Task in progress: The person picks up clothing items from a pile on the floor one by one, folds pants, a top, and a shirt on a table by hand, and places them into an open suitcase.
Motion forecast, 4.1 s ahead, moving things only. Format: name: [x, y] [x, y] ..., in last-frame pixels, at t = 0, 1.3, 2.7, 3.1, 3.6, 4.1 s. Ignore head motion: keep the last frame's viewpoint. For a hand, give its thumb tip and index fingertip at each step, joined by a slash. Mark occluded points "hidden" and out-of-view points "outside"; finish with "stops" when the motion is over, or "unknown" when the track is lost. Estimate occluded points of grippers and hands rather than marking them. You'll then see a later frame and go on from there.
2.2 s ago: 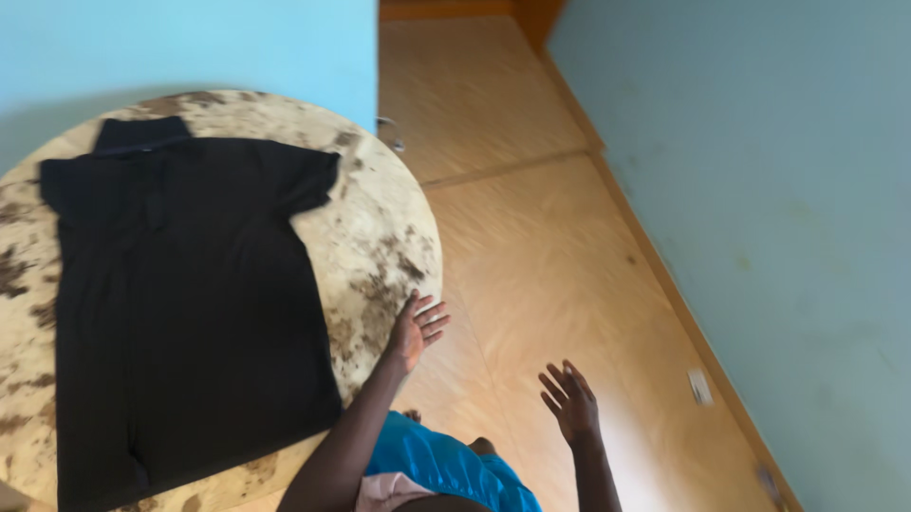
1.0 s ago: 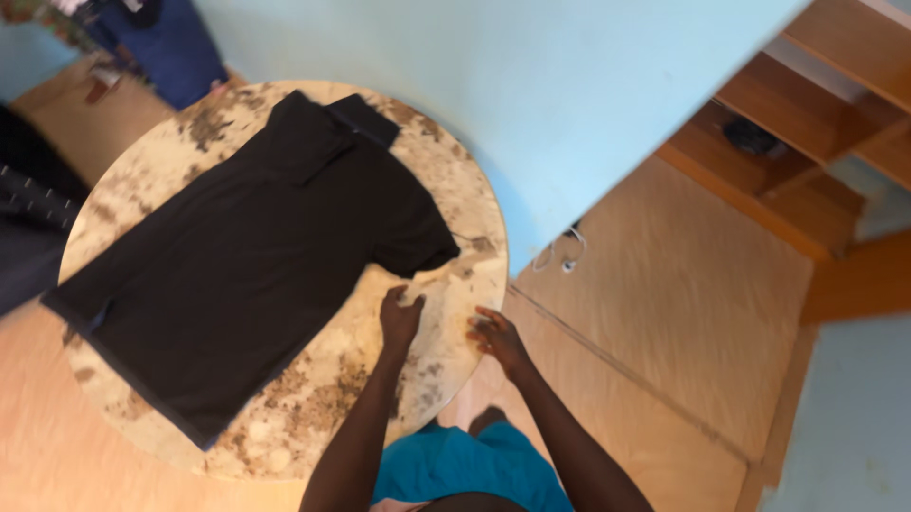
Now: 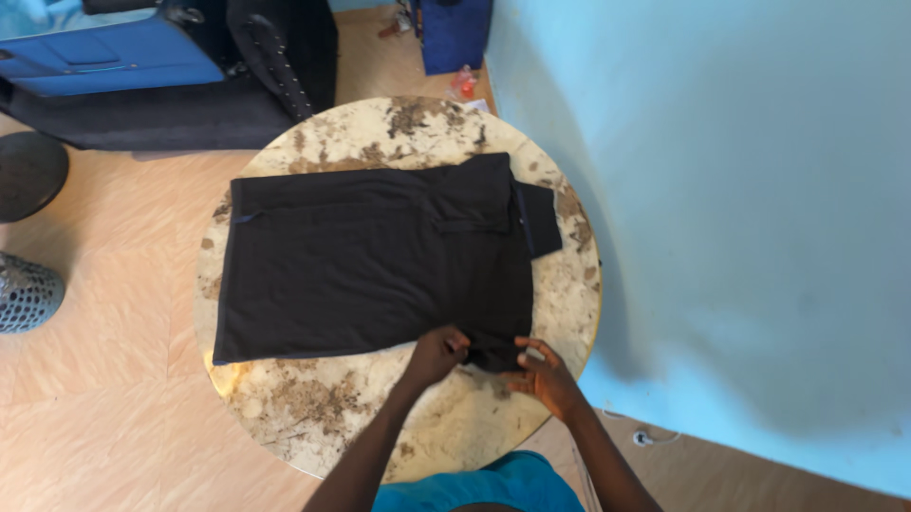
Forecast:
black polo shirt: [384, 263] [373, 243] [362, 236] [376, 235] [376, 235] [367, 232]
left hand: [463, 350]/[460, 343] [317, 352]/[302, 343] [294, 256]/[287, 241] [291, 267]/[292, 252] [284, 259]/[277, 251] [261, 247]/[243, 234]
right hand: [523, 356]/[519, 343] [379, 326]/[381, 312] [447, 245]/[454, 210] [502, 232]/[501, 222] [471, 226]/[485, 197] [400, 260]/[412, 231]

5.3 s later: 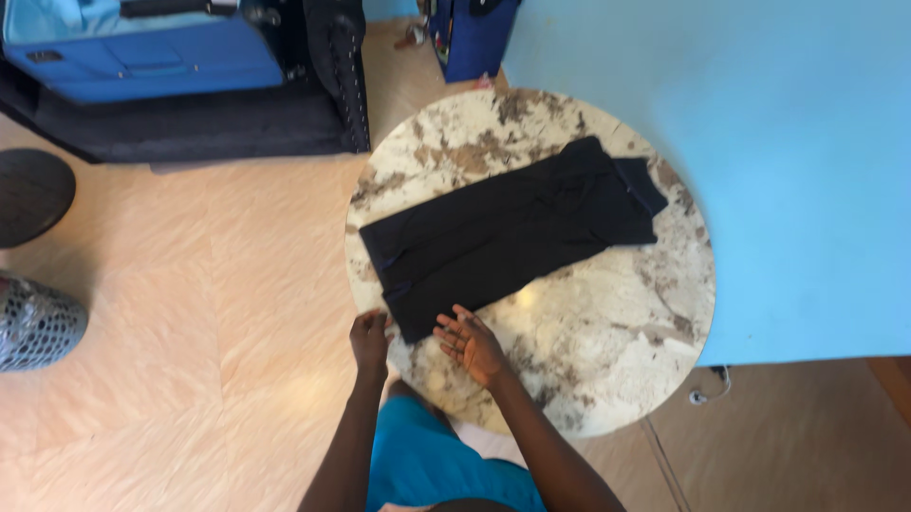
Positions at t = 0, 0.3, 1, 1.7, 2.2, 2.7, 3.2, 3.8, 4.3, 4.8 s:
black polo shirt: [510, 235] [510, 235] [499, 235] [492, 226] [509, 227] [508, 235] [512, 239] [469, 246] [477, 234] [503, 249]
left hand: [382, 314]/[381, 312] [372, 288]/[368, 286] [378, 245]/[370, 239] [375, 213]/[380, 222] [436, 240]/[458, 225] [439, 206]/[441, 193] [444, 211]/[435, 199] [370, 221]/[380, 214] [384, 204]/[398, 202] [459, 197]/[451, 202]
right hand: [464, 316]/[455, 307] [463, 344]/[457, 342] [415, 320]/[428, 336] [447, 333]/[443, 334] [465, 254]/[498, 265] [491, 276]/[532, 291] [490, 301]/[508, 325] [416, 333]/[437, 344] [446, 321]/[459, 310] [517, 291]/[508, 307]

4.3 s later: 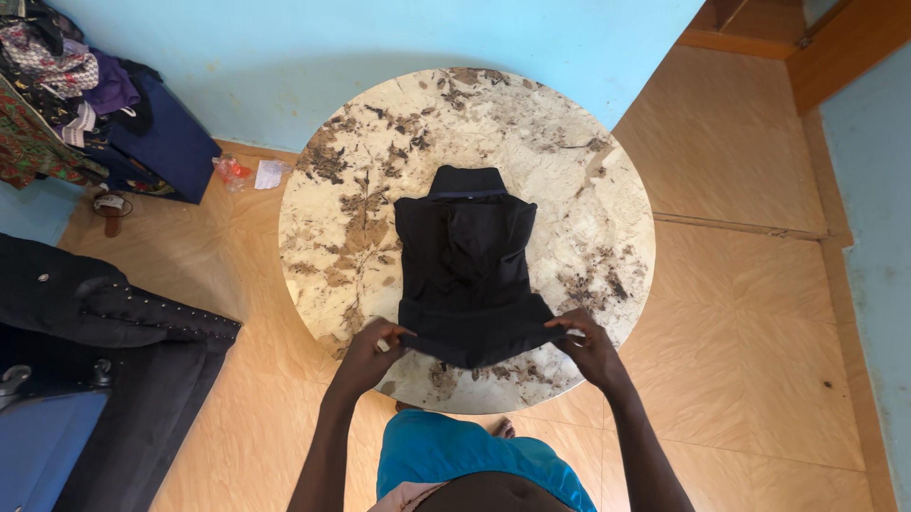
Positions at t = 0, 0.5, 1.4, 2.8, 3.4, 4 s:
black polo shirt: [468, 270] [466, 251] [459, 252] [465, 301] [463, 307] [460, 319]
left hand: [407, 348]/[410, 332] [408, 267]/[404, 277] [458, 317]/[447, 279] [412, 323]/[417, 294] [443, 341]/[447, 319] [429, 312]/[378, 300]
right hand: [554, 339]/[547, 323] [530, 261]/[535, 276] [484, 308]/[500, 275] [521, 325]/[523, 303] [515, 354]/[500, 323] [498, 315]/[529, 285]

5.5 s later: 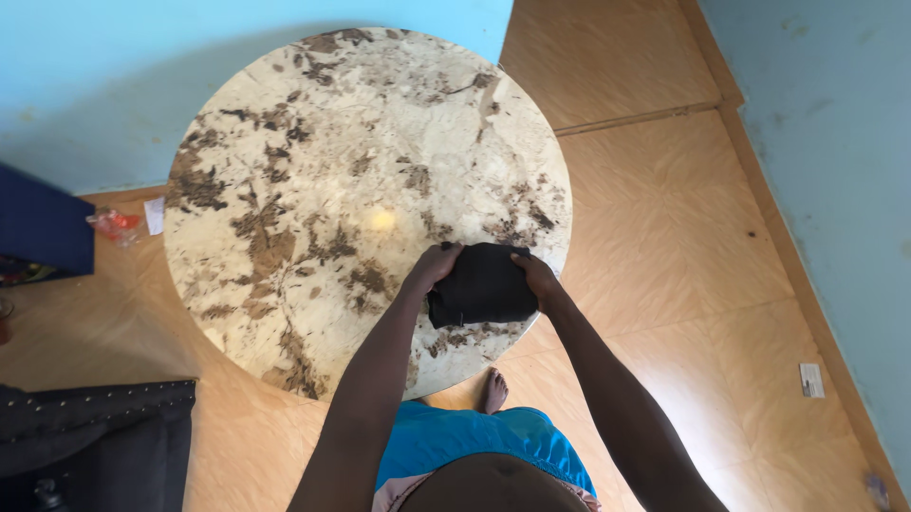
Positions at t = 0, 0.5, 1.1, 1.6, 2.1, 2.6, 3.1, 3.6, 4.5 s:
black polo shirt: [484, 284] [473, 288] [466, 283] [467, 288] [446, 308] [362, 313] [279, 438] outside outside
left hand: [463, 240]/[447, 255] [432, 279]/[420, 276] [465, 304]/[453, 269] [462, 305]/[419, 291] [420, 305]/[425, 299] [357, 337]/[361, 317] [241, 480]/[277, 439] outside outside
right hand: [515, 253]/[506, 257] [487, 254]/[501, 244] [468, 305]/[474, 267] [470, 297]/[511, 261] [470, 294]/[472, 292] [382, 315]/[381, 298] [294, 416]/[289, 387] outside outside

